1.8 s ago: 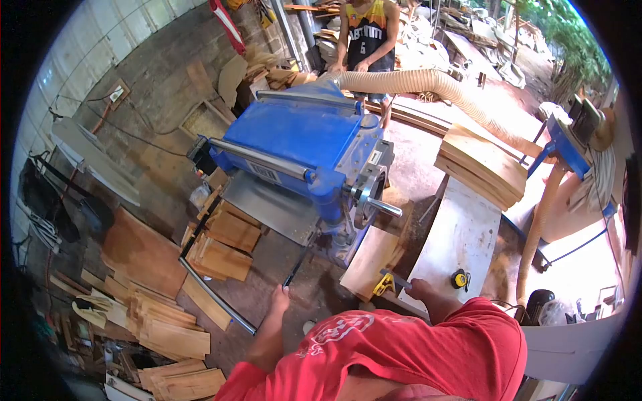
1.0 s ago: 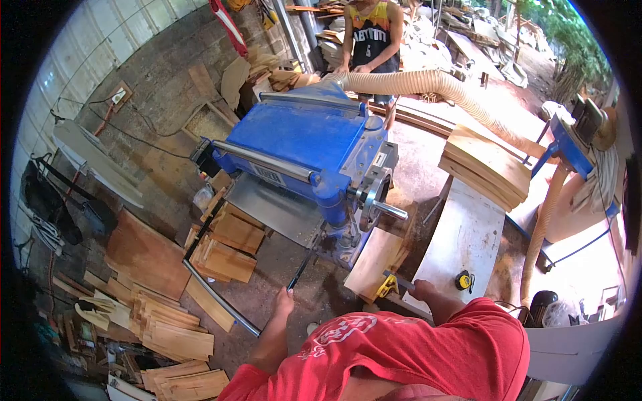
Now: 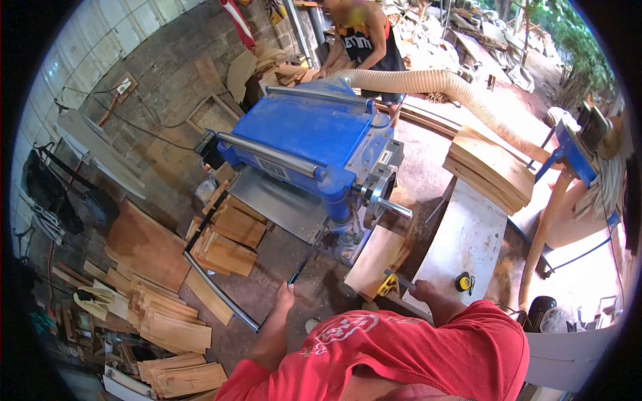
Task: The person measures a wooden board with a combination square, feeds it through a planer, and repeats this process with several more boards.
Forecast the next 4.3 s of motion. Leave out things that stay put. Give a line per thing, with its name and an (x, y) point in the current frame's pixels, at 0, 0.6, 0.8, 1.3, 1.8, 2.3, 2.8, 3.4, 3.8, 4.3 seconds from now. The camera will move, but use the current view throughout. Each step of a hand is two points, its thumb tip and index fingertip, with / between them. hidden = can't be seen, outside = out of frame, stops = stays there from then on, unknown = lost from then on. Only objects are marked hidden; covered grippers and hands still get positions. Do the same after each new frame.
yellow combination square: (393, 282) (393, 282) (394, 280) (392, 277) (395, 286) (403, 291) (409, 307) (409, 306) (409, 318) (452, 277)
narrow wooden board: hidden hidden hidden hidden (280, 123) (275, 131) (281, 133) (283, 134) (284, 135) (250, 121)
left hand: (291, 284)/(288, 285) (291, 284)/(288, 285) (292, 285)/(288, 286) (297, 288)/(289, 285) (290, 235)/(284, 227) (298, 131)/(279, 127) (298, 134)/(276, 129) (293, 129)/(290, 135) (290, 129)/(286, 133) (242, 120)/(246, 113)
right hand: (409, 290)/(416, 289) (410, 291)/(416, 290) (411, 289)/(417, 288) (407, 287)/(414, 285) (410, 296)/(418, 294) (409, 311)/(418, 313) (410, 332)/(420, 332) (412, 326)/(420, 327) (408, 336)/(415, 341) (449, 298)/(448, 309)

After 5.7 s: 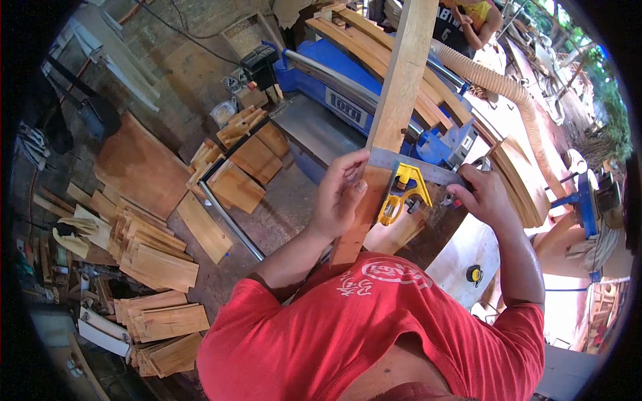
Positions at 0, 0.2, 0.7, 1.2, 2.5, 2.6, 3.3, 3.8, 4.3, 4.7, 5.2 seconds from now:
yellow combination square: (407, 180) (412, 182) (415, 181) (505, 227) (457, 258) stops
narrow wooden board: (390, 125) (396, 122) (402, 124) (380, 142) (325, 176) (311, 174) (282, 150) (292, 197) (305, 211) (303, 177) (352, 72)
left hand: (364, 182)/(367, 155) (370, 185)/(369, 155) (375, 186)/(374, 150) (364, 171)/(363, 143) (311, 169)/(341, 173) (296, 168)/(322, 182) (280, 174)/(278, 150) (279, 193)/(297, 211) (301, 222)/(306, 220) (309, 203)/(300, 185) (354, 62)/(340, 52)
right hand: (449, 189)/(464, 183) (451, 191)/(467, 184) (455, 192)/(467, 183) (497, 247)/(490, 254) (341, 218)/(338, 174) (324, 189)/(323, 144) (307, 148)/(311, 102) (476, 187)/(488, 169) (480, 195)/(483, 191) stops

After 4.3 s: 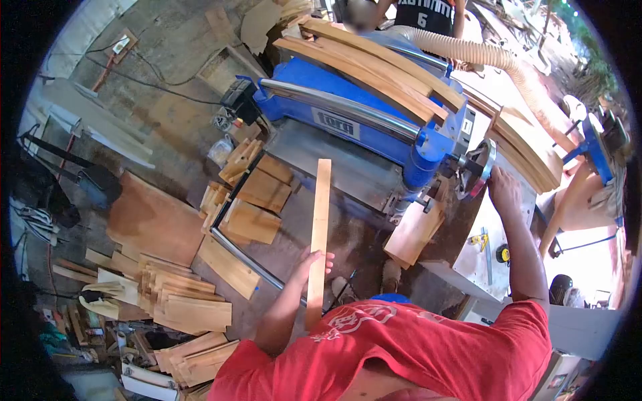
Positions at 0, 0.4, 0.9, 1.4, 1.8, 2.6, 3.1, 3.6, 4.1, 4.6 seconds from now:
narrow wooden board: (320, 239) (309, 208) (330, 87) (336, 83) stops
narrow wooden board: (391, 57) (391, 57) (391, 57) (385, 59) (411, 78) (315, 168) (313, 219) (320, 216) (317, 211) (315, 210)
left hand: (318, 250)/(323, 247) (321, 233)/(308, 215) (330, 75)/(314, 68) (346, 77)/(333, 75) (395, 64)/(395, 65) (289, 239)/(323, 220) (301, 290)/(293, 274) (304, 268)/(298, 254) (299, 265)/(295, 252) (292, 264)/(290, 250)
right hand: (492, 180)/(494, 175) (491, 183)/(494, 178) (492, 183)/(494, 176) (450, 109)/(447, 80) (467, 120)/(459, 117) (506, 178)/(507, 167) (496, 164)/(499, 164) (482, 205)/(481, 203) (492, 184)/(494, 182) (480, 184)/(483, 188)

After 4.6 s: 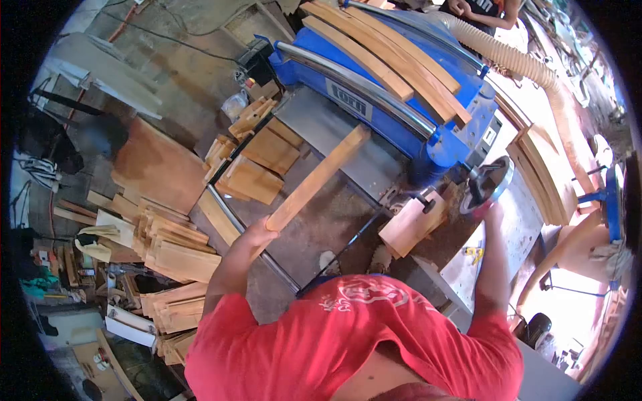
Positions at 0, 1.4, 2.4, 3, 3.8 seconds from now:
narrow wooden board: (311, 185) (316, 173) (305, 169) (331, 156) (331, 156)
left hand: (278, 236)/(279, 221) (309, 206)/(304, 194) (319, 166)/(311, 161) (302, 222)/(293, 199) (280, 242)/(276, 247)
right hand: (489, 199)/(491, 203) (488, 215)/(492, 210) stops

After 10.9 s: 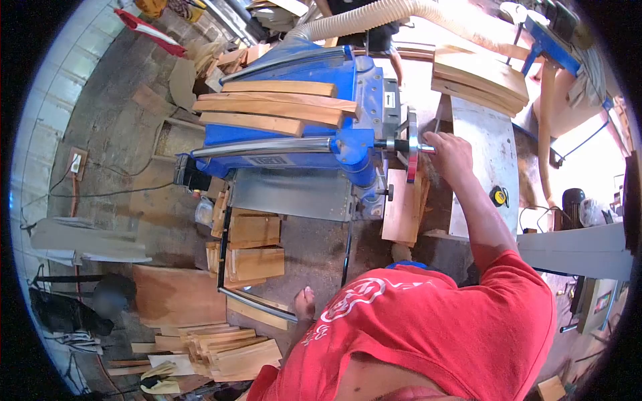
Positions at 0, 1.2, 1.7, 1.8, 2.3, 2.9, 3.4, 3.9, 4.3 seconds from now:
narrow wooden board: (276, 195) (276, 195) (276, 195) (276, 195) outside (323, 23) (277, 134) (301, 253) (308, 233)
left hand: (307, 288)/(311, 293) (284, 191)/(284, 187) (301, 45)/(289, 37) (296, 39)/(284, 30) (268, 15)/(251, 1) (325, 43)/(321, 49) (279, 263)/(266, 243) (294, 348)/(281, 336) (292, 309)/(282, 304)
right hand: (433, 153)/(429, 138) (429, 168)/(432, 141) (450, 197)/(459, 168) (454, 200)/(463, 171) (453, 195)/(462, 166) (451, 231)/(463, 205) (372, 236)/(366, 220) (279, 265)/(278, 265) (294, 247)/(301, 249)

